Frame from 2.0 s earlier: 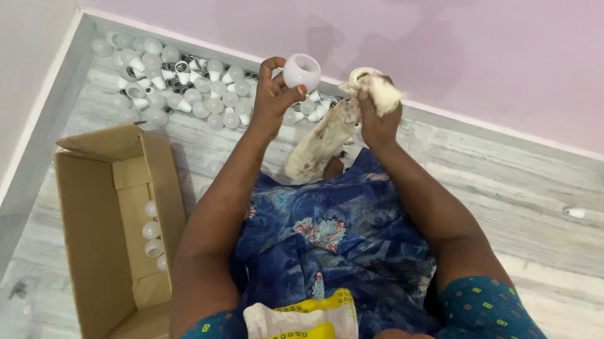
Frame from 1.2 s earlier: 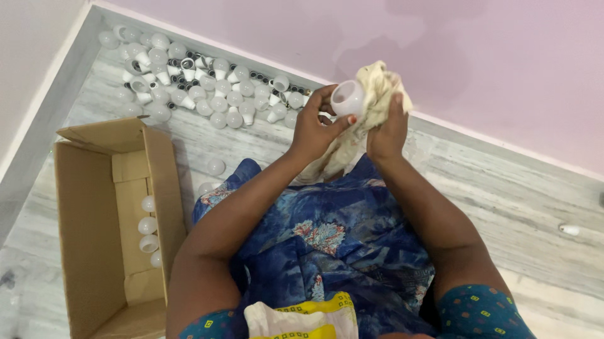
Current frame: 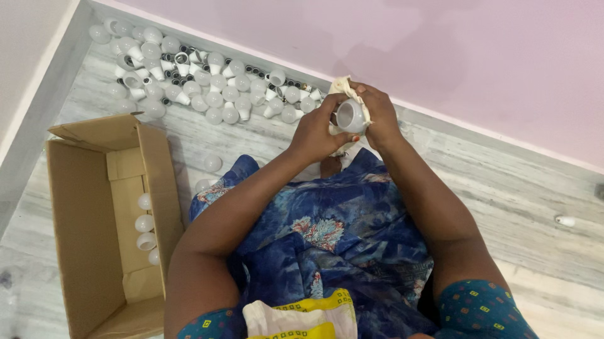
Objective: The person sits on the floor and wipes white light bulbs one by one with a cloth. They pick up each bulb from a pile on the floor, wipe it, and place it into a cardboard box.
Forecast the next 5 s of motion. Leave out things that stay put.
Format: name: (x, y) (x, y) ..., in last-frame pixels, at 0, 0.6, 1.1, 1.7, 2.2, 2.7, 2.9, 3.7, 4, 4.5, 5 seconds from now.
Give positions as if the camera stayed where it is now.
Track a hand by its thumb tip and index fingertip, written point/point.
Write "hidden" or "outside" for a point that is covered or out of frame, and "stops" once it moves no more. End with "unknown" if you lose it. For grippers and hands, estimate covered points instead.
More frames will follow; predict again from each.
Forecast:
white translucent bulb dome: (350, 116) (358, 114) (345, 113) (347, 108) (348, 106) (342, 100) (332, 89) (308, 106) (321, 117) (296, 91) (307, 94)
cream wiping cloth: (347, 96) (352, 93) (348, 107) (346, 93) (346, 101) (347, 105) (344, 98) (337, 124) (338, 97) (324, 85) (320, 94)
left hand: (357, 139)/(345, 100) (358, 136)/(348, 108) (349, 137)/(343, 98) (350, 134)/(335, 95) (352, 130)/(338, 97) (350, 119)/(341, 81) (338, 98)/(328, 69) (308, 99)/(322, 79) (331, 105)/(334, 100) (291, 72)/(300, 73) (298, 72)/(308, 79)
right hand: (361, 87)/(345, 86) (369, 88)/(354, 81) (366, 94)/(354, 86) (385, 89)/(350, 79) (384, 87)/(352, 81) (365, 97)/(355, 86) (345, 108)/(349, 88) (354, 95)/(360, 69) (347, 99)/(352, 75) (357, 88)/(354, 88) (314, 132)/(318, 113)

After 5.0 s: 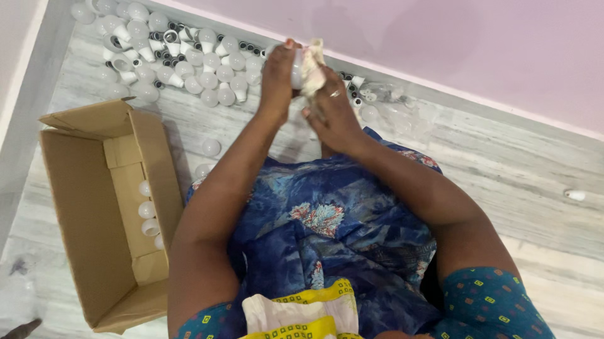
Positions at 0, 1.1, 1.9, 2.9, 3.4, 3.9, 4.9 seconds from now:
white translucent bulb dome: (298, 69) (300, 87) (329, 88) (316, 83) (339, 87) (349, 84) (344, 89)
cream wiping cloth: (313, 69) (299, 115) (343, 106) (329, 94) (354, 81) (340, 137) (349, 116)
left hand: (287, 45)/(300, 52) (303, 70)/(296, 75) (330, 82)/(332, 70) (299, 69)/(319, 64) (333, 80)/(330, 84) (350, 100)/(340, 59) (350, 114)/(339, 76)
right hand: (308, 112)/(312, 90) (293, 132)/(292, 113) (347, 67)/(346, 65) (338, 70)/(329, 62) (357, 80)/(359, 70) (338, 96)/(339, 85) (338, 91)/(351, 79)

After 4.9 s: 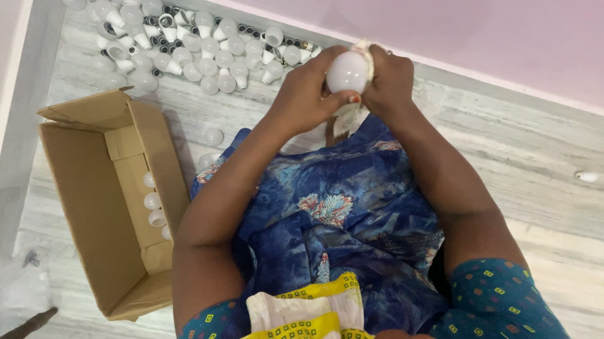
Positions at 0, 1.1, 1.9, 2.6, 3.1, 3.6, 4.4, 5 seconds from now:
white translucent bulb dome: (347, 74) (309, 68) (303, 58) (315, 74) (306, 63) (310, 38) (335, 57) (330, 55)
cream wiping cloth: (353, 102) (319, 91) (334, 74) (313, 128) (313, 91) (342, 52) (342, 52) (329, 71)
left hand: (353, 102)/(342, 59) (315, 52)/(308, 58) (301, 43)/(297, 35) (324, 66)/(314, 65) (316, 60)/(301, 55) (308, 56)/(293, 19) (336, 79)/(329, 42) (336, 73)/(325, 44)
right hand: (342, 75)/(355, 62) (307, 106)/(311, 72) (324, 82)/(322, 73) (317, 112)/(310, 100) (314, 94)/(308, 80) (328, 75)/(336, 42) (342, 62)/(337, 47) (334, 75)/(330, 78)

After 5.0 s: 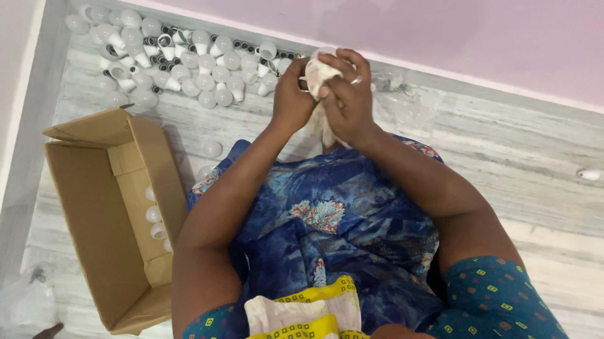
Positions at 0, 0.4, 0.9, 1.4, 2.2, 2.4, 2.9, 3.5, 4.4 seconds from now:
white translucent bulb dome: (323, 66) (342, 90) (347, 95) (335, 89) (347, 91) (343, 78) (337, 75) (313, 76) (296, 86)
cream wiping cloth: (322, 81) (351, 96) (347, 79) (347, 85) (354, 73) (344, 76) (343, 99) (324, 74) (297, 114)
left hand: (329, 82)/(317, 56) (348, 112)/(336, 69) (345, 116)/(340, 84) (343, 112)/(327, 67) (350, 110)/(335, 88) (324, 69)/(335, 84) (330, 93)/(340, 59) (326, 88)/(312, 46) (304, 62)/(294, 72)
right hand: (327, 84)/(323, 87) (348, 58)/(335, 57) (360, 52)/(335, 62) (387, 58)/(339, 48) (386, 56)/(352, 48) (363, 93)/(347, 64) (361, 60)/(340, 56) (329, 81)/(328, 60) (306, 117)/(299, 103)

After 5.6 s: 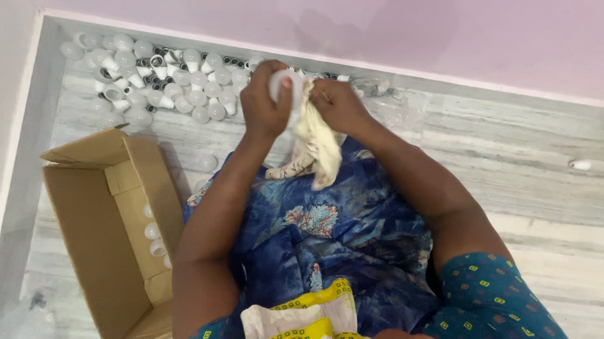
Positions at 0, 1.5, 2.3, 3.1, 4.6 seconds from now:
white translucent bulb dome: (286, 89) (298, 72) (292, 82) (292, 91) (288, 90)
cream wiping cloth: (314, 137) (327, 120) (308, 110) (320, 106) (297, 136)
left hand: (285, 79)/(281, 69) (313, 94)/(292, 47) (289, 78)/(297, 64) (290, 76)/(300, 81) (302, 100)/(287, 71)
right hand: (309, 95)/(311, 97) (327, 84)/(319, 88) (301, 118)/(309, 91) (322, 96)/(333, 84) (293, 127)/(282, 101)

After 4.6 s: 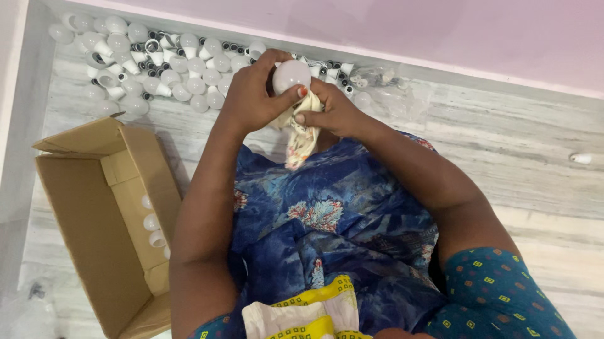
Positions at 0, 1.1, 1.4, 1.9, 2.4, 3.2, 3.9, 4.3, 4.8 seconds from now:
white translucent bulb dome: (292, 79) (314, 76) (321, 76) (331, 77) (330, 85) (328, 67) (328, 74) (324, 76) (319, 75)
cream wiping cloth: (300, 127) (326, 89) (311, 63) (329, 73) (325, 71) (340, 108) (338, 108) (325, 58) (319, 66)
left hand: (306, 90)/(290, 59) (324, 89)/(319, 66) (318, 84)/(315, 61) (329, 90)/(325, 67) (325, 100)/(322, 76) (334, 95)/(315, 53) (329, 99)/(313, 56) (326, 80)/(326, 96) (331, 100)/(322, 79)
right hand: (296, 119)/(285, 91) (351, 60)/(335, 41) (323, 89)/(323, 58) (358, 52)/(333, 42) (349, 58)/(325, 57) (347, 39)/(322, 55) (344, 47)/(328, 66) (340, 65)/(329, 49) (341, 66)/(331, 45)

